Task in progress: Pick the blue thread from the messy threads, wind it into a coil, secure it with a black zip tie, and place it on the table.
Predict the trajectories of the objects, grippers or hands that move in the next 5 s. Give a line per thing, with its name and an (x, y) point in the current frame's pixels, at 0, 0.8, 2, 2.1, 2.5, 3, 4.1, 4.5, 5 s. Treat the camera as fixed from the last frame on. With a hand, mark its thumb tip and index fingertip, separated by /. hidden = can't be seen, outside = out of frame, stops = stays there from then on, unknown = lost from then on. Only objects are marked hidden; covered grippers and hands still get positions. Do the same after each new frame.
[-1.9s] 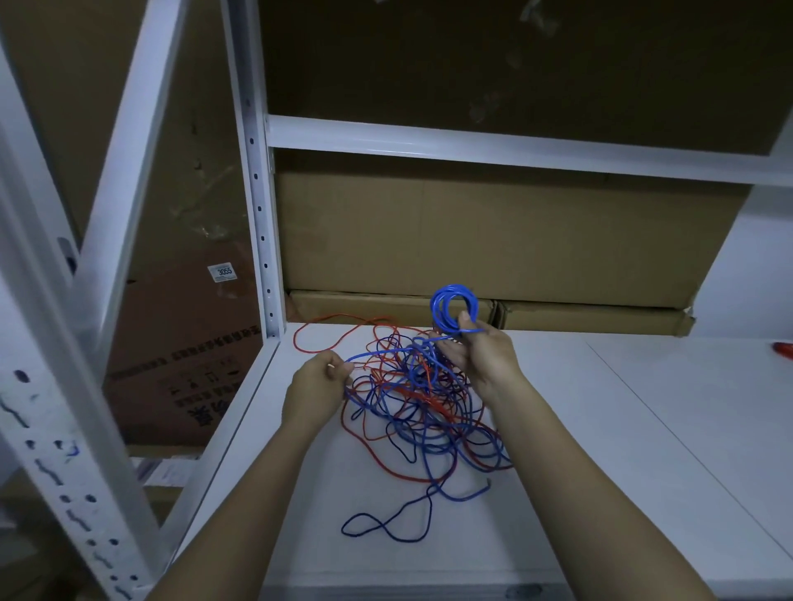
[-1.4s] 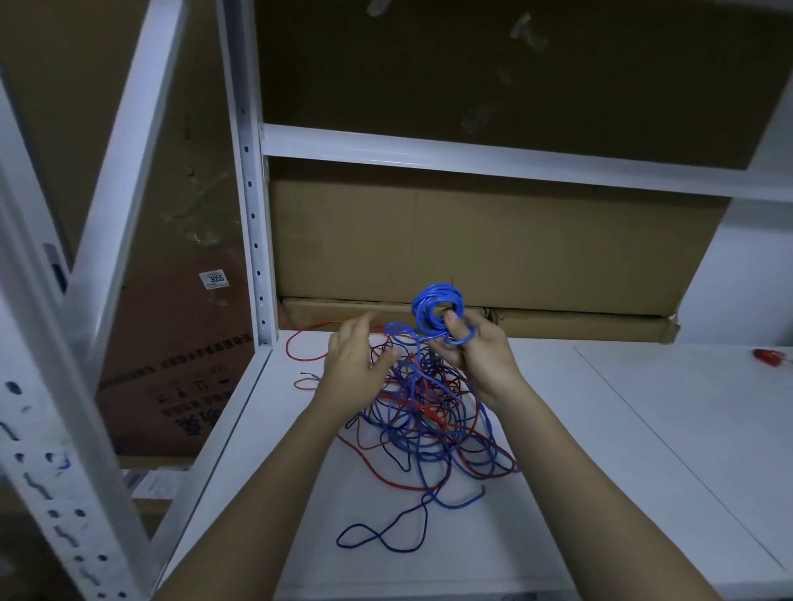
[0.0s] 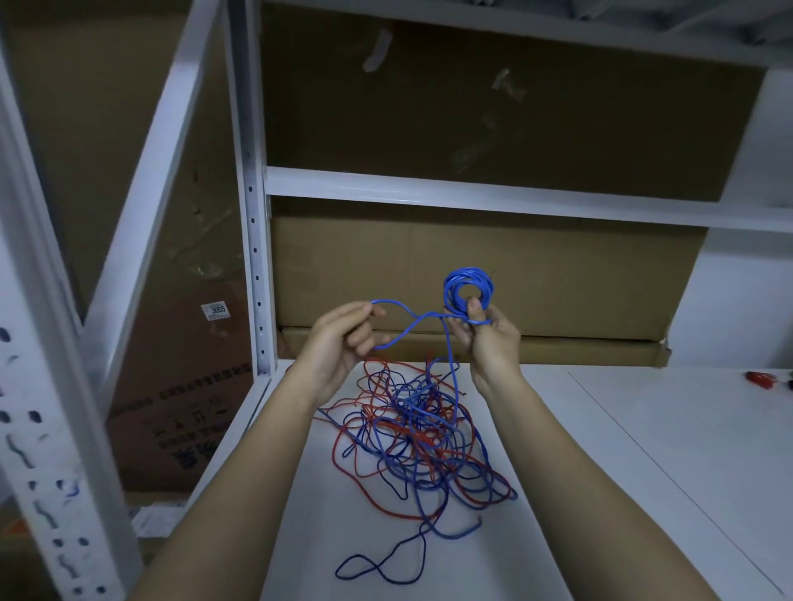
blue thread: (467, 292) (423, 340) (414, 349) (433, 336) (444, 310) (415, 311) (362, 279) (371, 272) (396, 347)
left hand: (368, 306)/(383, 318) (378, 315)/(400, 315) (331, 332)/(324, 325) (312, 354)/(305, 349) (372, 396)/(342, 368) (415, 326)/(407, 303) (355, 244)/(358, 260) (390, 275)/(398, 261) (427, 337)/(413, 364)
right hand: (469, 300)/(465, 298) (447, 352)/(444, 336) (422, 345)/(414, 338) (442, 331)/(438, 327) (452, 302)/(453, 311) (423, 311)/(420, 305) (407, 347)/(409, 363) (394, 369)/(388, 370) (435, 350)/(426, 354)

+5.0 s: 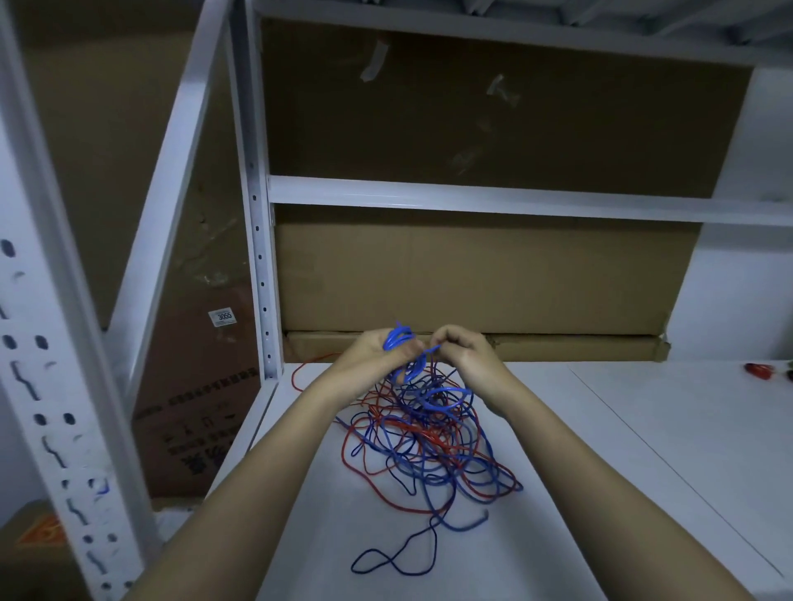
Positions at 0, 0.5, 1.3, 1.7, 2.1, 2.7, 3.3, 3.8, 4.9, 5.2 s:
blue thread: (401, 347) (347, 315) (351, 290) (362, 320) (332, 309) (386, 357) (325, 293) (348, 163) (346, 249) (354, 249)
left hand: (431, 337)/(418, 363) (355, 292)/(351, 316) (360, 268)/(360, 294) (365, 292)/(373, 317) (325, 288)/(337, 299) (416, 361)/(405, 374) (341, 274)/(334, 300) (362, 140)/(353, 175) (362, 228)/(354, 256) (370, 229)/(362, 259)
right hand: (439, 349)/(430, 354) (446, 341)/(438, 345) (394, 335)/(396, 297) (438, 262)/(426, 276) (380, 376)/(376, 359) (416, 337)/(409, 366) (459, 310)/(457, 331) (481, 74)/(466, 93) (402, 292)/(394, 283) (426, 292)/(438, 299)

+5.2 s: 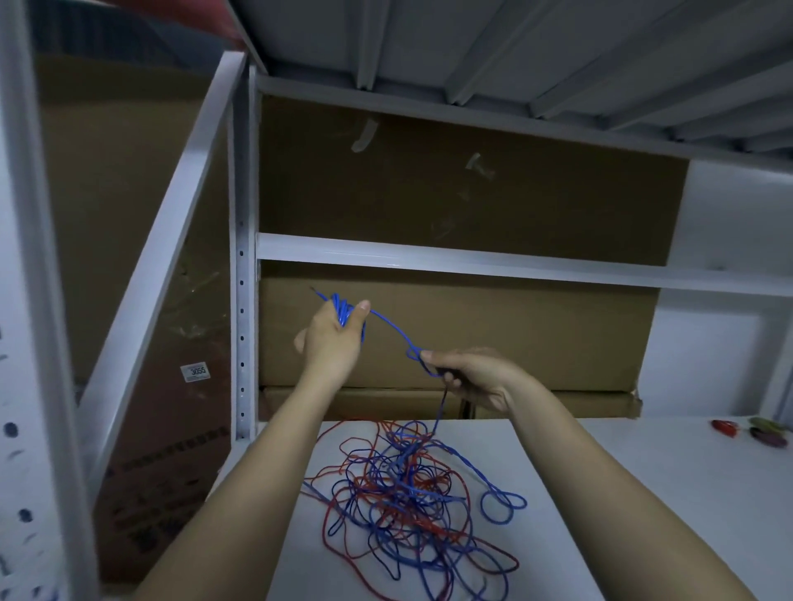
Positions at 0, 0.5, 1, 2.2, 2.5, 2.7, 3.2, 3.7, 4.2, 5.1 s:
blue thread: (346, 313) (368, 287) (353, 267) (314, 350) (361, 386) (378, 398) (376, 422) (371, 430) (380, 413) (363, 389)
left hand: (362, 295)/(353, 324) (385, 273)/(375, 304) (356, 230)/(358, 271) (329, 350)/(340, 358) (368, 367)/(382, 388) (394, 381)/(406, 391) (389, 411)/(389, 417) (373, 433)/(368, 348) (395, 410)/(386, 413) (354, 355)/(365, 386)
right hand: (416, 357)/(426, 364) (428, 352)/(427, 346) (481, 224)/(464, 222) (365, 431)/(372, 426) (382, 391)/(376, 383) (389, 372)/(378, 356) (385, 426)/(377, 407) (377, 443)/(365, 412) (393, 413)/(390, 390) (384, 379)/(366, 388)

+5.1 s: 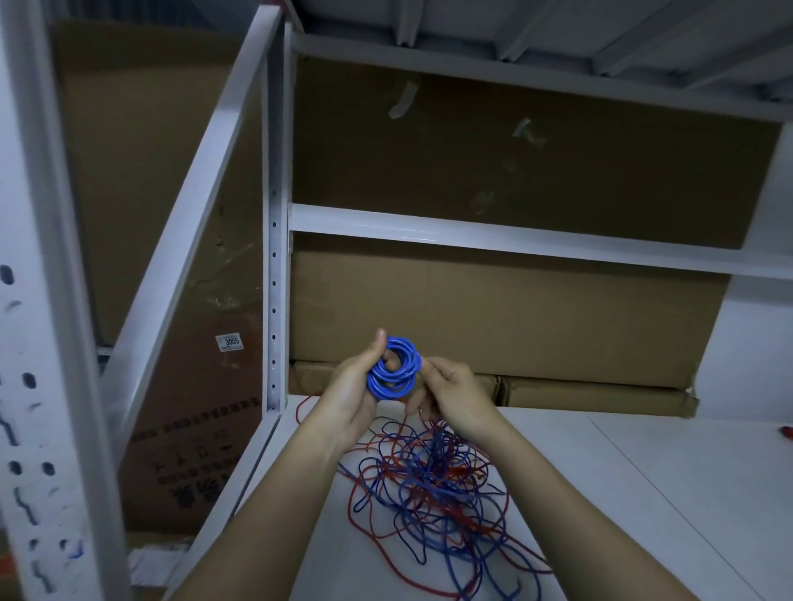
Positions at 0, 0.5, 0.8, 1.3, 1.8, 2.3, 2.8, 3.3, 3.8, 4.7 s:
blue thread: (393, 367) (388, 358) (424, 384) (409, 388) (399, 316) (400, 311) (362, 330) (385, 348) (397, 375) (373, 358)
left hand: (385, 330)/(396, 363) (395, 351)/(411, 347) (424, 379)/(434, 384) (433, 397)/(424, 394) (418, 314)/(403, 330) (414, 294)/(403, 319) (352, 297)/(363, 324) (397, 350)/(386, 355) (422, 378)/(393, 387) (398, 359)/(375, 372)
right hand: (415, 357)/(396, 366) (401, 450)/(388, 452) (429, 430)/(414, 443) (445, 382)/(452, 377) (431, 368)/(428, 382) (473, 278)/(468, 285) (401, 379)/(387, 376) (402, 394)/(389, 403) (443, 395)/(426, 394) (461, 337)/(451, 354)

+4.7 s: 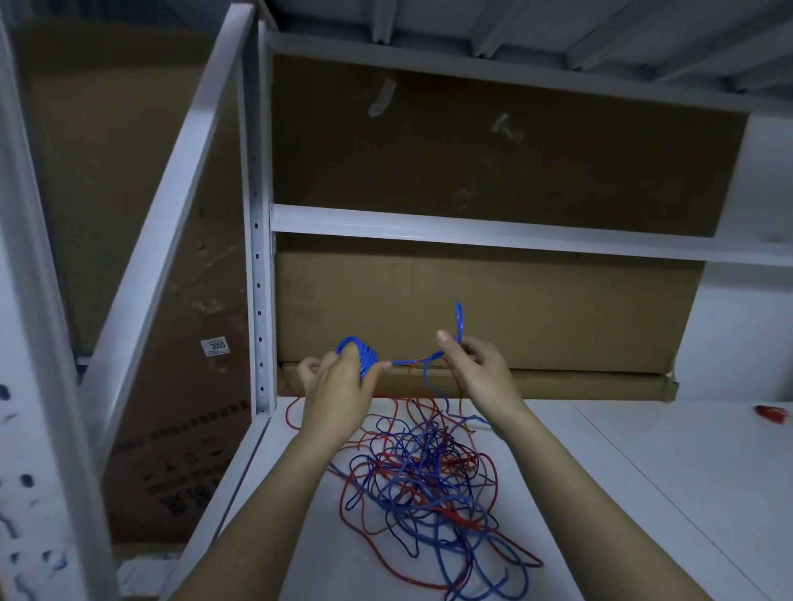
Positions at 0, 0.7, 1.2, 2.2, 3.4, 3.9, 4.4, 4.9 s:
blue thread: (359, 356) (351, 352) (333, 352) (338, 331) (362, 330) (331, 323) (385, 372) (374, 333)
left hand: (384, 355)/(362, 369) (372, 341)/(356, 365) (353, 343)/(336, 368) (344, 309)/(336, 343) (360, 296)/(364, 328) (319, 305)/(339, 312) (402, 360)/(392, 395) (376, 301)/(380, 331)
right hand: (444, 331)/(435, 348) (422, 406)/(417, 405) (444, 378)/(443, 397) (417, 378)/(407, 348) (413, 318)/(402, 336) (370, 406)/(360, 408) (411, 360)/(405, 377) (431, 349)/(428, 361)

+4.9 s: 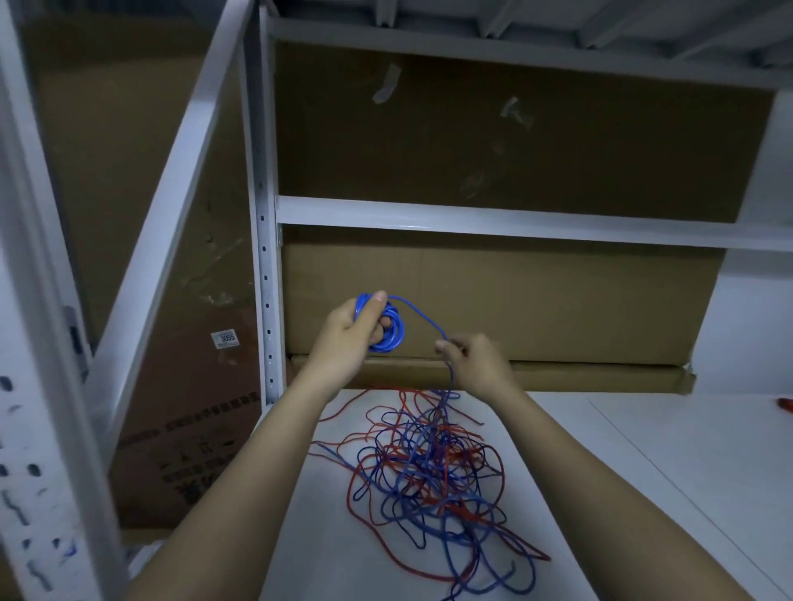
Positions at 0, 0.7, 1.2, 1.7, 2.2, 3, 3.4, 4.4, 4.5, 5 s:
blue thread: (379, 323) (363, 286) (360, 340) (362, 401) (344, 366) (399, 331) (384, 370) (319, 344) (335, 339) (347, 340)
left hand: (380, 291)/(385, 321) (343, 246)/(350, 289) (381, 345)/(366, 356) (361, 361)/(355, 405) (325, 343)/(354, 354) (377, 303)/(403, 318) (404, 380)/(388, 386) (342, 334)/(325, 361) (357, 330)/(341, 356) (370, 341)/(354, 357)
right hand: (437, 339)/(435, 352) (427, 288)/(426, 297) (392, 378)/(390, 370) (388, 383)/(372, 388) (437, 400)/(426, 378) (421, 395)/(414, 395) (413, 423)/(412, 419) (461, 391)/(453, 387) (471, 397)/(454, 385) (488, 301)/(443, 323)

